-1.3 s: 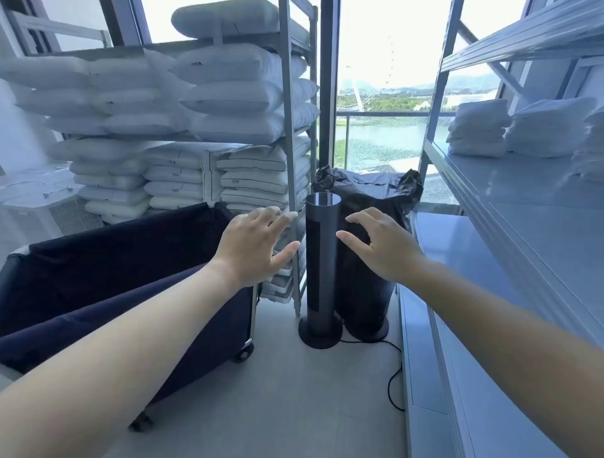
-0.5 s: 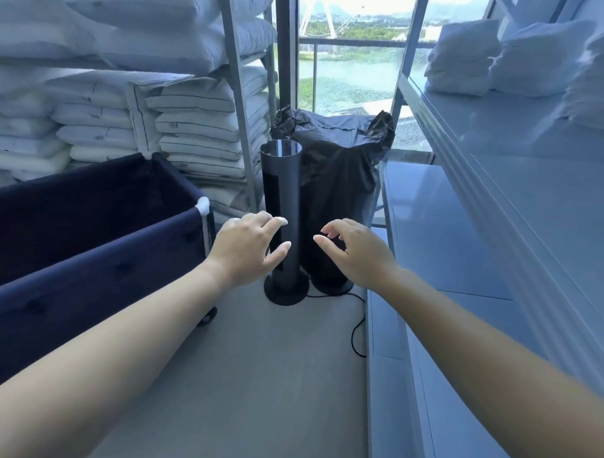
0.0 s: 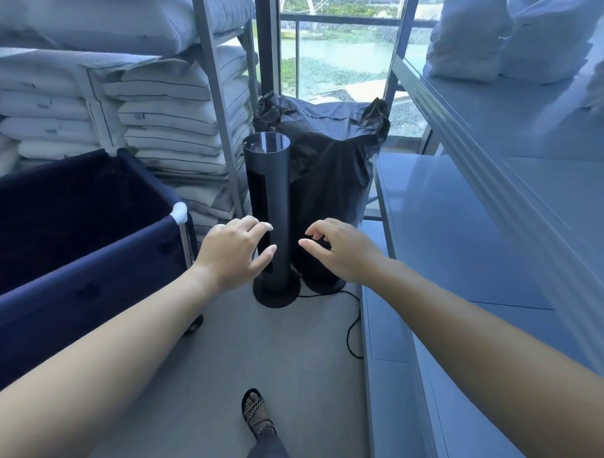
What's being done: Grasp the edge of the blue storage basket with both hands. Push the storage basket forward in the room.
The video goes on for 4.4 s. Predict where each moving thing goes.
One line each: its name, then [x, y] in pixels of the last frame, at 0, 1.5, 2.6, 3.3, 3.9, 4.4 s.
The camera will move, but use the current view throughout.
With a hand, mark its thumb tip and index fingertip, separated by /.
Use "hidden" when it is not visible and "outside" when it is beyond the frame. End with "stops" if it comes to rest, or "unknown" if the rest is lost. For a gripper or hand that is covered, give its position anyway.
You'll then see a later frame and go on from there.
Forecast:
blue fabric storage cart: [75, 260] [61, 192] [51, 214] [2, 216] outside outside
left hand: [272, 247]/[267, 232] [180, 192]/[172, 192] [170, 219]/[152, 214] [115, 214]/[104, 216] [91, 225]/[78, 223] [57, 237]/[41, 236]
right hand: [301, 238]/[307, 235] [192, 179]/[185, 176] [179, 189]/[170, 189] [119, 200]/[104, 197] [95, 209]/[80, 211] [69, 206]/[58, 210]

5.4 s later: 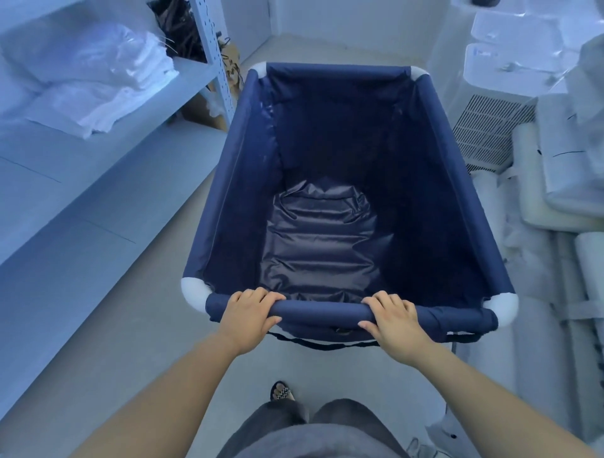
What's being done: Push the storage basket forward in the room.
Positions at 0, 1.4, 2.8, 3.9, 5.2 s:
blue fabric storage cart: [340, 194] [339, 101] [320, 46] [323, 12] outside
left hand: [280, 313]/[281, 295] [306, 189]/[295, 182] [290, 113]/[288, 109] [294, 66]/[289, 64] [297, 24]/[294, 22]
right hand: [359, 317]/[362, 301] [371, 181]/[372, 175] [343, 110]/[346, 110] [338, 65]/[339, 65] [331, 24]/[337, 26]

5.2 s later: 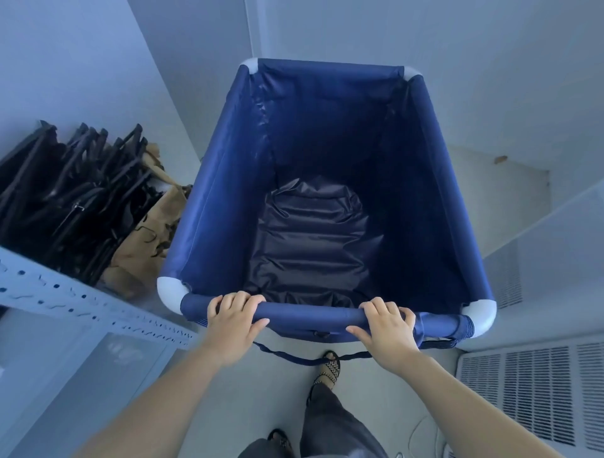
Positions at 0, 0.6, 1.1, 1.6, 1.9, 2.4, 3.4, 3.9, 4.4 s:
blue fabric storage cart: [327, 196] [335, 134] [327, 104] [323, 76] [324, 66] [334, 48] [344, 29] [349, 25] [354, 26]
left hand: [262, 321]/[258, 305] [277, 226]/[279, 215] [283, 185]/[285, 176] [287, 146]/[285, 141] [286, 138]/[284, 132] [291, 107]/[291, 105] [298, 80]/[298, 79] [296, 69]/[298, 69] [294, 61]/[298, 61]
right hand: [349, 323]/[360, 309] [350, 235]/[357, 227] [347, 194]/[355, 189] [344, 156]/[352, 154] [343, 146]/[352, 144] [340, 115]/[346, 115] [339, 89]/[349, 93] [331, 84]/[342, 88] [321, 80]/[334, 85]

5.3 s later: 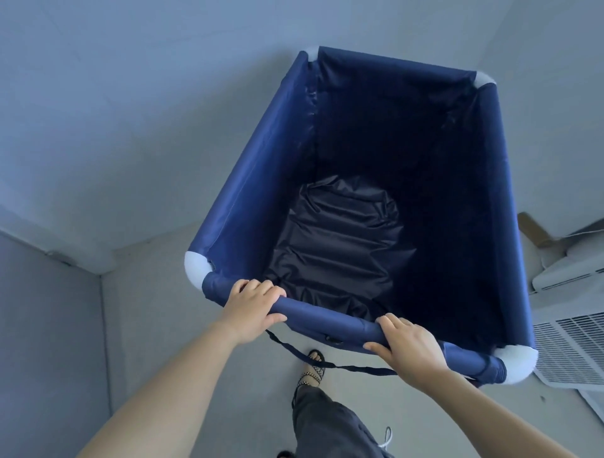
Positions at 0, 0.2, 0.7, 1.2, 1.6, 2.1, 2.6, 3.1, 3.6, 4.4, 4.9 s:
blue fabric storage cart: [373, 203] [381, 180] [393, 155] [404, 135] [408, 122] [441, 96] [459, 86] [457, 86] [423, 103] [394, 138] [397, 140]
left hand: [284, 311]/[281, 294] [292, 279]/[289, 265] [307, 234]/[302, 229] [314, 202]/[310, 199] [329, 181]/[326, 177] [361, 149]/[357, 147] [375, 132]/[372, 130] [372, 136]/[375, 133] [340, 159]/[351, 155] [291, 175]/[304, 174] [296, 172]/[307, 170]
right hand: [364, 340]/[376, 327] [365, 307]/[378, 297] [365, 263]/[379, 257] [363, 235]/[378, 235] [374, 215]/[388, 214] [403, 178]/[415, 179] [415, 161]/[427, 164] [410, 165]/[425, 170] [386, 191]/[405, 193] [323, 223]/[344, 228] [323, 219]/[345, 224]

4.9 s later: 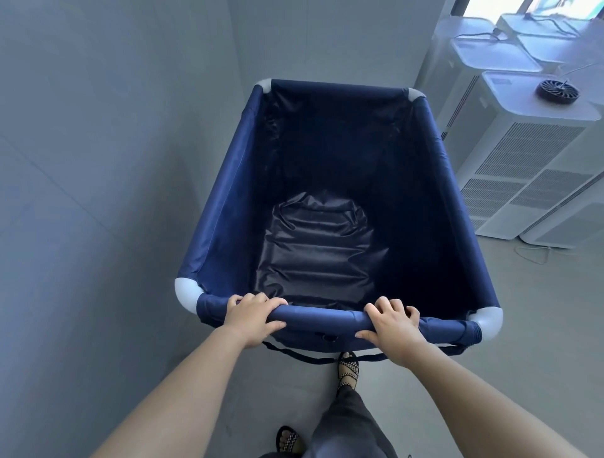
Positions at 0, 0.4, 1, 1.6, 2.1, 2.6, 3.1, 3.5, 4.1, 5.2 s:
blue fabric storage cart: [338, 210] [328, 192] [322, 147] [316, 119] [313, 107] [319, 101] [333, 105] [330, 104] [321, 98] [296, 95]
left hand: [284, 317]/[286, 302] [283, 298]/[290, 285] [287, 235]/[288, 225] [282, 198]/[284, 190] [276, 177]/[280, 171] [290, 169]/[290, 166] [299, 171]/[293, 168] [305, 175]/[300, 173] [293, 170]/[289, 164] [247, 160]/[249, 156]
right hand: [354, 329]/[366, 310] [361, 302]/[369, 285] [348, 235]/[359, 229] [337, 200]/[349, 196] [329, 182]/[341, 179] [334, 173]/[346, 174] [342, 179]/[351, 181] [350, 176]/[358, 176] [350, 165]/[352, 157] [299, 163]/[306, 163]

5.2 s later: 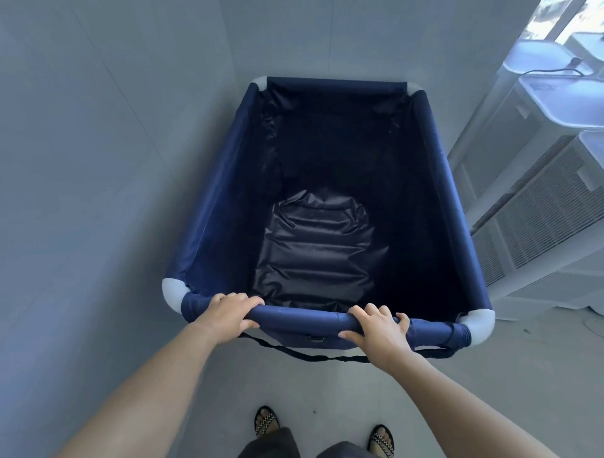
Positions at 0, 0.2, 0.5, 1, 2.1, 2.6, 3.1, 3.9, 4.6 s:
blue fabric storage cart: [330, 208] [328, 208] [321, 206] [321, 213] [327, 242] [321, 236] [309, 235] [309, 233] [309, 226]
left hand: [259, 318]/[262, 304] [263, 315]/[261, 300] [266, 316]/[262, 301] [257, 323]/[261, 311] [255, 361]/[252, 342] [252, 336]/[236, 354] [249, 344]/[233, 352] [259, 357]/[244, 344] [269, 339]/[257, 335]
right hand: [340, 327]/[349, 316] [339, 324]/[351, 314] [337, 324]/[350, 316] [333, 333]/[348, 327] [340, 369]/[350, 359] [348, 354]/[359, 369] [351, 345]/[361, 364] [352, 344]/[360, 364] [348, 341]/[359, 354]

